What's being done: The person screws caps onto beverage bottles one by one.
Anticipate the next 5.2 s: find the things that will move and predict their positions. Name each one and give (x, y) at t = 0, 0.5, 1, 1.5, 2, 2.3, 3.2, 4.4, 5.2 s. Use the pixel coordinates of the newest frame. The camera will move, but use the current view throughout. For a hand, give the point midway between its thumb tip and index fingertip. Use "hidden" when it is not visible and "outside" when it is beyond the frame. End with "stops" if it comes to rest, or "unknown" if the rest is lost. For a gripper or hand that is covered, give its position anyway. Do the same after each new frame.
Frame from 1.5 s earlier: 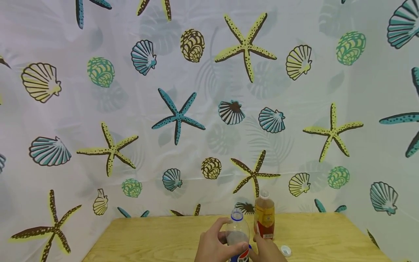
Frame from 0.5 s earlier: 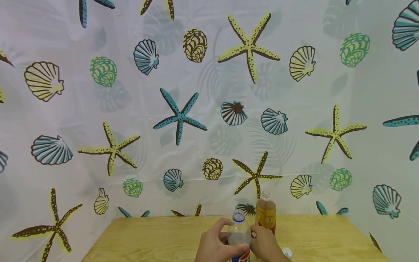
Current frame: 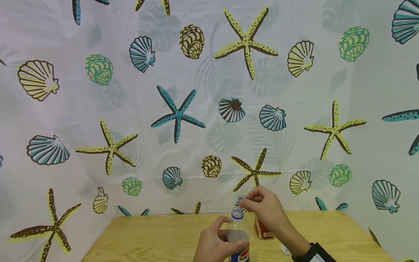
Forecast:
blue bottle cap: (241, 202) (237, 209) stops
right hand: (241, 197) (231, 205) (232, 206) (231, 208) (230, 203) (234, 205) (235, 209) stops

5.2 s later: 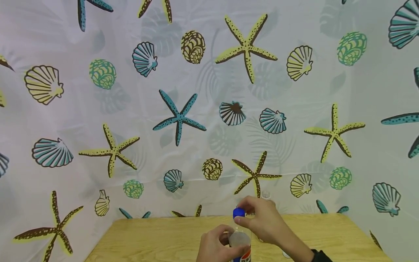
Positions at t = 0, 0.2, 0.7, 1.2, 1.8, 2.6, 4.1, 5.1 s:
clear Pepsi bottle: (240, 245) (240, 245) (240, 245) (240, 245) (239, 244) (173, 206) (149, 214) (151, 216)
blue bottle cap: (239, 213) (239, 213) (239, 213) (239, 213) (236, 211) (166, 181) (145, 189) (145, 189)
left hand: (243, 234) (243, 234) (243, 235) (244, 235) (242, 232) (176, 196) (154, 205) (172, 238)
right hand: (236, 211) (235, 210) (237, 210) (236, 211) (237, 204) (246, 228) (247, 233) (249, 235)

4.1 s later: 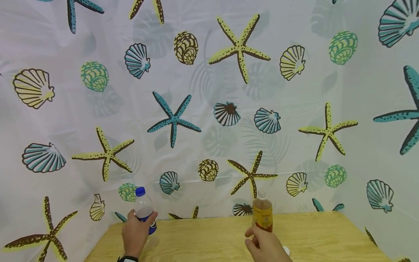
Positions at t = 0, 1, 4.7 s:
left hand: (150, 208) (169, 240) unknown

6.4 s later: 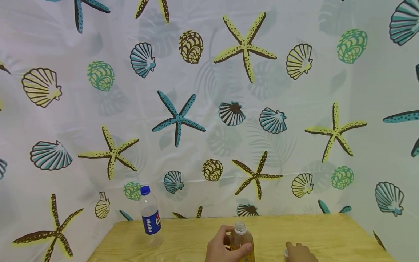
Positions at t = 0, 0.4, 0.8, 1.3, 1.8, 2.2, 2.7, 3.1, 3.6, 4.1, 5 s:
white bottle cap: hidden (281, 247) (256, 215) (241, 221) (240, 224) stops

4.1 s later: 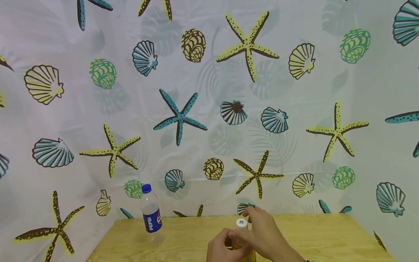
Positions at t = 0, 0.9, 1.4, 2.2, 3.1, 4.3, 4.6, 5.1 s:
amber tea bottle: (243, 247) (243, 247) (243, 247) (243, 247) (243, 247) (243, 248) (242, 246) (199, 228)
white bottle cap: (242, 223) (242, 223) (242, 223) (242, 223) (242, 224) (243, 224) (241, 224) (195, 203)
left hand: (246, 233) (246, 233) (245, 233) (246, 232) (246, 234) (248, 237) (244, 234) (201, 211)
right hand: (236, 221) (237, 217) (239, 221) (238, 220) (240, 222) (239, 222) (244, 215) (256, 221)

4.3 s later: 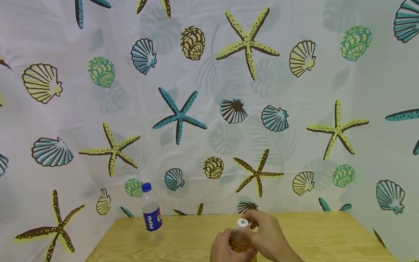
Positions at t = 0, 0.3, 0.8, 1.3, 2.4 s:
amber tea bottle: (243, 246) (242, 244) (199, 226) (178, 224) hidden
white bottle cap: (243, 223) (241, 222) (196, 202) (175, 199) hidden
left hand: (248, 235) (244, 233) (201, 209) (180, 207) unknown
right hand: (239, 221) (244, 214) (256, 220) (257, 225) unknown

